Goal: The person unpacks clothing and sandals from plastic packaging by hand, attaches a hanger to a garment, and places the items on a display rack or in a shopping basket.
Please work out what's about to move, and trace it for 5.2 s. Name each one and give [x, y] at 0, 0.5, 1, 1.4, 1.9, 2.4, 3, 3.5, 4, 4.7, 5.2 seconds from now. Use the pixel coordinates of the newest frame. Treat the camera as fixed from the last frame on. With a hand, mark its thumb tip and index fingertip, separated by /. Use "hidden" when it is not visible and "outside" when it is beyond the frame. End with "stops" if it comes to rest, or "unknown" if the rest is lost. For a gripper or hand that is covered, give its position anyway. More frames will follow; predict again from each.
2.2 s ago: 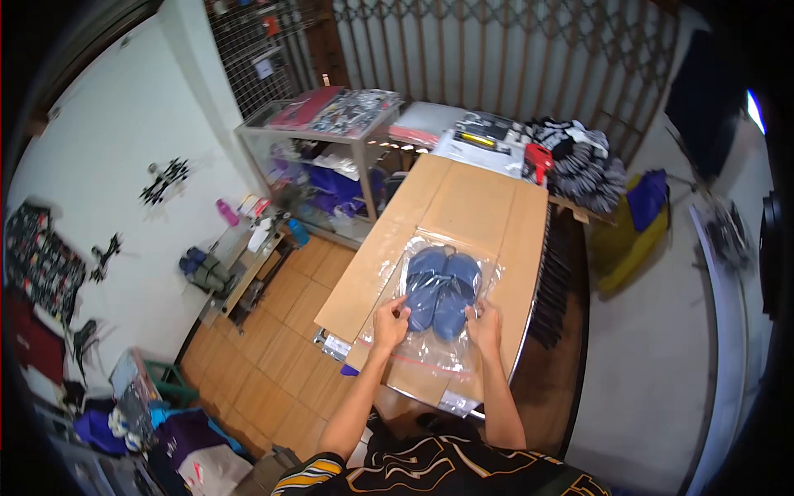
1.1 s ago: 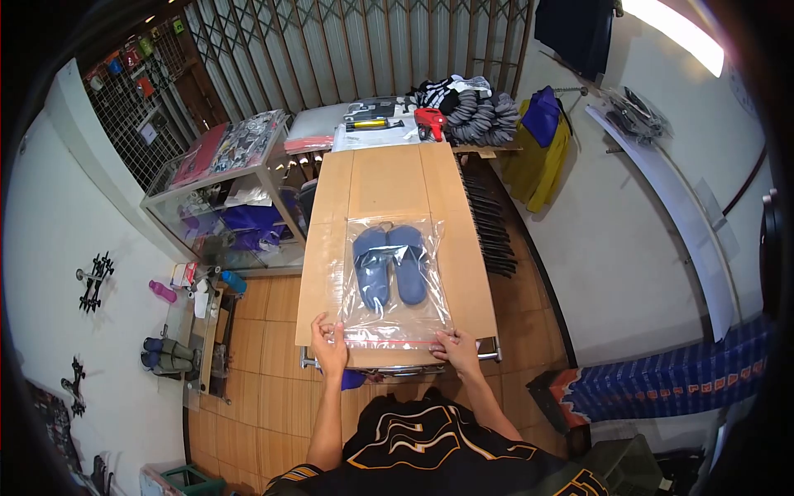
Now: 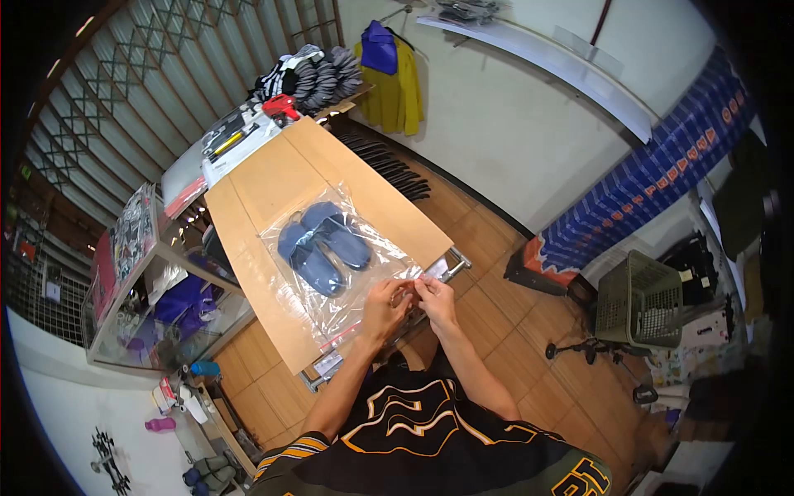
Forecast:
left hand: [409, 296]/[407, 282] [405, 286]/[404, 274] [407, 284]/[407, 273] [408, 283]/[409, 277] [403, 274]/[401, 271] [394, 293]/[392, 284] [382, 305]/[379, 295] [372, 315]/[365, 302] [351, 309]/[342, 299] [295, 294]/[278, 282] [343, 329]/[335, 325]
right hand: [417, 280]/[412, 279] [409, 283]/[409, 283] [413, 281]/[411, 282] [413, 281]/[412, 282] [419, 282]/[419, 288] [407, 291]/[419, 281] [396, 299]/[415, 282] [389, 304]/[409, 285] [376, 312]/[395, 298] [380, 321]/[393, 304] [367, 315]/[374, 308]

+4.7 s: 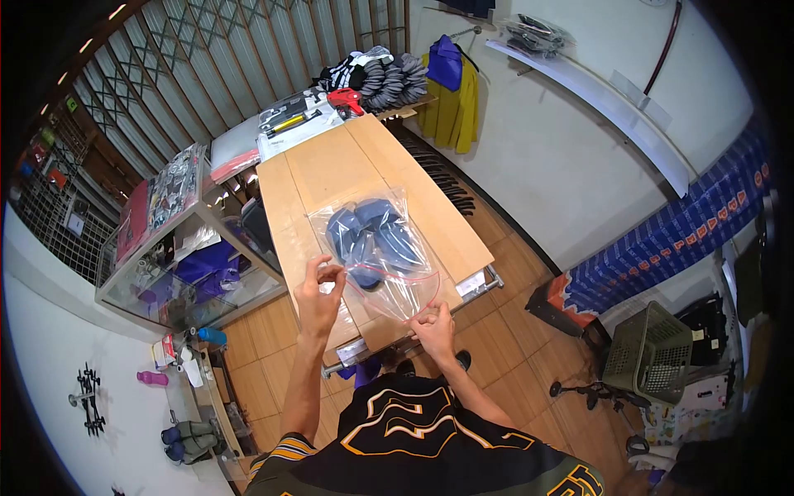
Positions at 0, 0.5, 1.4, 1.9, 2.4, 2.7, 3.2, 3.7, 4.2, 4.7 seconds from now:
pair of blue sandals: [372, 241] [372, 241] [369, 243] [383, 268] [402, 294] [401, 291] [392, 286] [404, 280] stops
clear plastic zip bag: [376, 255] [380, 259] [383, 269] [400, 287] [357, 229] [305, 188] [194, 296] [181, 368] [190, 319] [183, 248]
left hand: [343, 273]/[330, 258] [382, 316]/[377, 310] [341, 260]/[332, 251] [356, 215]/[352, 226] [303, 147]/[297, 154] [233, 121]/[229, 130] [124, 291]/[121, 290] [120, 370]/[113, 368] [114, 313]/[113, 310] [119, 244]/[122, 240]
right hand: [413, 318]/[428, 305] [404, 309]/[411, 304] [363, 260]/[365, 245] [380, 288]/[380, 272] [405, 323]/[404, 305] [401, 312]/[401, 297] [327, 316]/[337, 297] [157, 316]/[160, 317] [171, 247]/[175, 251] [193, 208]/[190, 193]

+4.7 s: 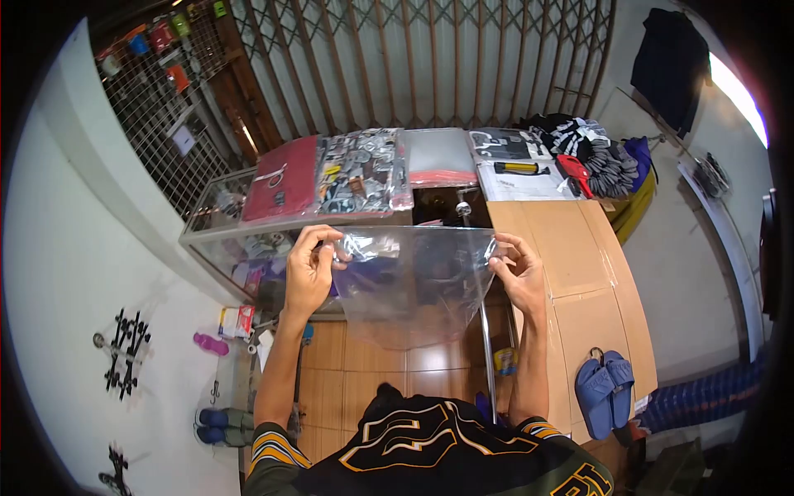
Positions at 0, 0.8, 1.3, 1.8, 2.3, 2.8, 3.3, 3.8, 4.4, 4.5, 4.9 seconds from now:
clear plastic zip bag: [412, 280] [447, 164] [458, 149] [439, 149] [438, 151] stops
left hand: [330, 242]/[340, 238] [399, 125]/[405, 116] [420, 102]/[422, 95] [412, 113]/[413, 109] [440, 158]/[439, 146] [433, 193]/[436, 180] [430, 208]/[442, 194] [422, 334]/[431, 321] [521, 476]/[534, 465] [531, 488]/[541, 477] [570, 447]/[571, 424]
right hand: [495, 258]/[497, 235] [516, 139]/[518, 128] [498, 102]/[499, 97] [462, 122]/[465, 112] [448, 157]/[449, 147] [448, 172]/[461, 166] [438, 233]/[446, 230] [443, 333]/[452, 333] [490, 487]/[493, 485] outside [606, 461]/[614, 454]

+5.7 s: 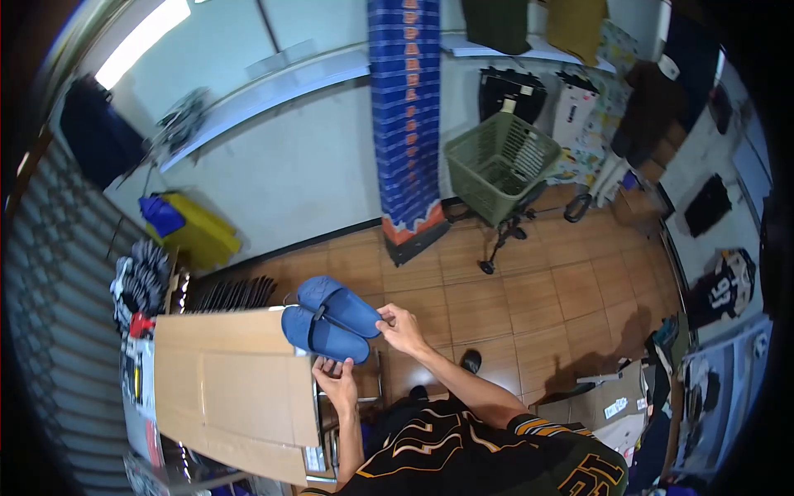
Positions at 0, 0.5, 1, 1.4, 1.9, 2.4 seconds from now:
pair of blue sandals: [329, 320] [489, 202] [508, 164] [508, 157] [507, 165] [505, 176]
left hand: [350, 361]/[324, 355] [488, 235]/[469, 223] [513, 182]/[496, 178] [511, 172]/[496, 170] [511, 181]/[496, 181] [505, 186]/[498, 193]
right hand: [378, 321]/[378, 311] [520, 224]/[522, 219] [535, 181]/[536, 179] [533, 166]/[534, 165] [530, 169]/[529, 168] [525, 181]/[524, 181]

